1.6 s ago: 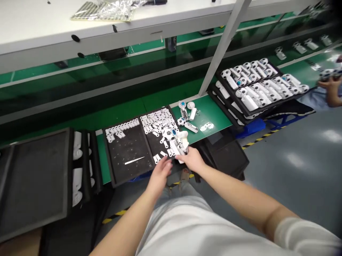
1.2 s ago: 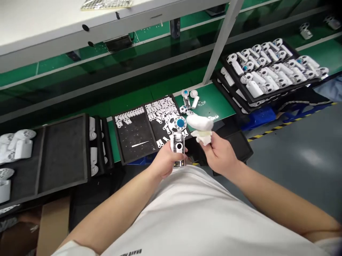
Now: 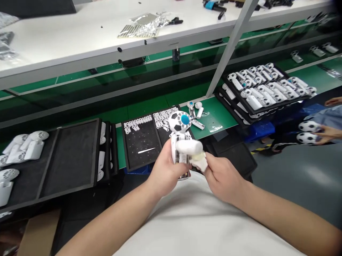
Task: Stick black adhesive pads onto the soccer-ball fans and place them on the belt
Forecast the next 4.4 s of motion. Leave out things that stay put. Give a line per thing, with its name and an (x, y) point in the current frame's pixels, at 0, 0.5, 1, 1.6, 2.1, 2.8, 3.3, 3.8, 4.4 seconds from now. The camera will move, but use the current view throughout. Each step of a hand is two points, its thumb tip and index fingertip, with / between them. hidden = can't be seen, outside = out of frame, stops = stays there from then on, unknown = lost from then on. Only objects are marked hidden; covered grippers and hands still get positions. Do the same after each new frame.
soccer-ball handheld fan: (180, 138) (172, 145) (161, 140) (177, 135) (166, 141) (155, 146) (155, 151) (145, 159) (141, 157)
small hammer with white padded head: (195, 155) (249, 197) (212, 153) (211, 154) (204, 158) (239, 186) (188, 169) (219, 181) (205, 167)
left hand: (190, 168)/(183, 143) (162, 141)/(174, 137) (175, 154)/(165, 139) (192, 149)/(180, 136) (183, 159)/(172, 140) (144, 148)/(159, 142) (144, 153)/(161, 147) (145, 164)/(153, 155) (153, 194)/(148, 159)
right hand: (205, 172)/(202, 173) (204, 178)/(203, 184) (214, 156)/(213, 162) (213, 159)/(216, 165) (214, 166)/(210, 170) (203, 182)/(199, 187) (201, 182)/(195, 183) (204, 182)/(200, 182) (202, 176)/(199, 176)

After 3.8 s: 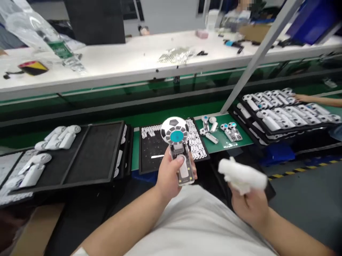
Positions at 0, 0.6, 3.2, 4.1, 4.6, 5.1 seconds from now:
soccer-ball handheld fan: (179, 150) (177, 148) (177, 143) (183, 137) (192, 141) (213, 136)
small hammer with white padded head: (242, 181) (228, 167) (232, 192) (202, 166) (227, 163) (237, 163)
left hand: (182, 153)/(184, 149) (188, 178)/(181, 151) (161, 136)/(179, 139) (170, 138)/(184, 139) (204, 159)/(199, 138) (227, 145)/(218, 134)
right hand: (227, 181)/(222, 181) (224, 175)/(221, 175) (216, 178)/(213, 185) (218, 178)/(215, 181) (230, 169)/(233, 175) (241, 169)/(242, 174)

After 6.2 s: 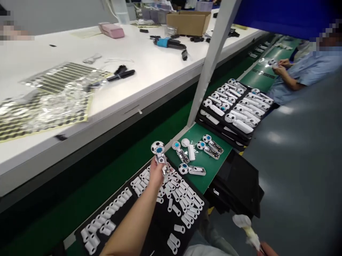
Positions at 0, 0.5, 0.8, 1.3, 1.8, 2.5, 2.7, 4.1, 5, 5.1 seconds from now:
soccer-ball handheld fan: (161, 157) (160, 127) stops
soccer-ball handheld fan: (192, 170) (192, 170) (191, 168) (242, 207) outside outside outside outside (260, 252) outside
small hammer with white padded head: (251, 236) (260, 251) (267, 241) (296, 222) outside outside outside outside outside outside

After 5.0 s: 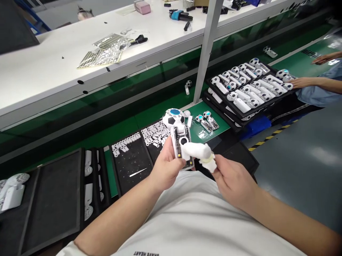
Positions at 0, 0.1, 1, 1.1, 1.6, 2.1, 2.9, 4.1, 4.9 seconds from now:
soccer-ball handheld fan: (180, 137) (177, 138) (177, 139) (168, 136) (162, 133) (163, 133) (184, 131) hidden (162, 95)
small hammer with white padded head: (205, 159) (207, 156) (210, 158) (210, 158) (228, 157) (225, 153) (226, 158) (196, 146) (190, 138)
left hand: (188, 163)/(185, 139) (185, 158)/(184, 137) (174, 143)/(180, 140) (179, 149)/(177, 141) (177, 150)/(175, 139) (181, 155)/(176, 141) (175, 149)/(180, 130) unknown

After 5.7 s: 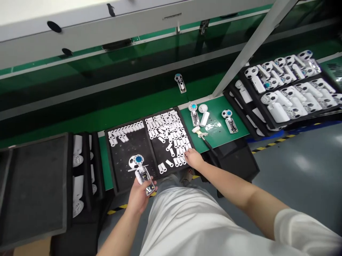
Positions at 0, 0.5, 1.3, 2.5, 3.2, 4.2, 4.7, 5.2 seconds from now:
soccer-ball handheld fan: (142, 174) (145, 169) (170, 161) (188, 155) (180, 159) (229, 192) hidden hidden
small hammer with white padded head: (204, 139) (204, 139) (204, 139) (204, 139) (201, 136) (225, 183) (234, 145) (260, 161)
small white plastic cover plate: hidden (187, 154) (180, 174) (184, 166) (175, 166) (194, 177) (234, 220) (230, 243)
left hand: (153, 179)/(147, 176) (156, 176)/(150, 171) (179, 187)/(168, 155) (190, 180)/(182, 152) (184, 182)/(176, 163) (210, 197)/(195, 166) (255, 244)/(233, 197) outside/(229, 212)
right hand: (184, 157)/(185, 155) (184, 158)/(187, 156) (184, 176)/(179, 170) (184, 168)/(185, 160) (205, 142)/(206, 141) (236, 201)/(224, 191) (258, 183)/(244, 170) (263, 196)/(249, 185)

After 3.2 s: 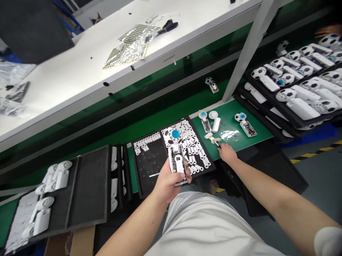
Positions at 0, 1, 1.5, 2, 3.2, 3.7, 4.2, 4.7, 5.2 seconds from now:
soccer-ball handheld fan: (176, 155) (189, 165) (235, 201) (225, 227) (204, 136) (282, 88) (341, 65) (314, 73) (314, 73)
soccer-ball handheld fan: (245, 124) (245, 124) (245, 124) (245, 124) (247, 119) (267, 154) (303, 217) (194, 151) (172, 163)
small hammer with white padded head: (215, 142) (225, 180) (223, 144) (258, 160) (220, 147) (220, 147) (220, 147) (219, 150) (218, 143)
small white plastic cover plate: (179, 164) (188, 169) (218, 202) (210, 214) hidden hidden hidden hidden hidden
left hand: (186, 176)/(181, 163) (200, 185)/(191, 162) (233, 219)/(221, 186) (222, 220)/(215, 197) (206, 154)/(202, 144) (278, 101)/(271, 99) (310, 102)/(303, 92) (202, 156)/(196, 154) (179, 176)/(174, 165)
right hand: (219, 148)/(220, 146) (234, 197)/(224, 188) (244, 175)/(234, 166) (264, 193)/(252, 185) (243, 128)/(248, 128) unknown

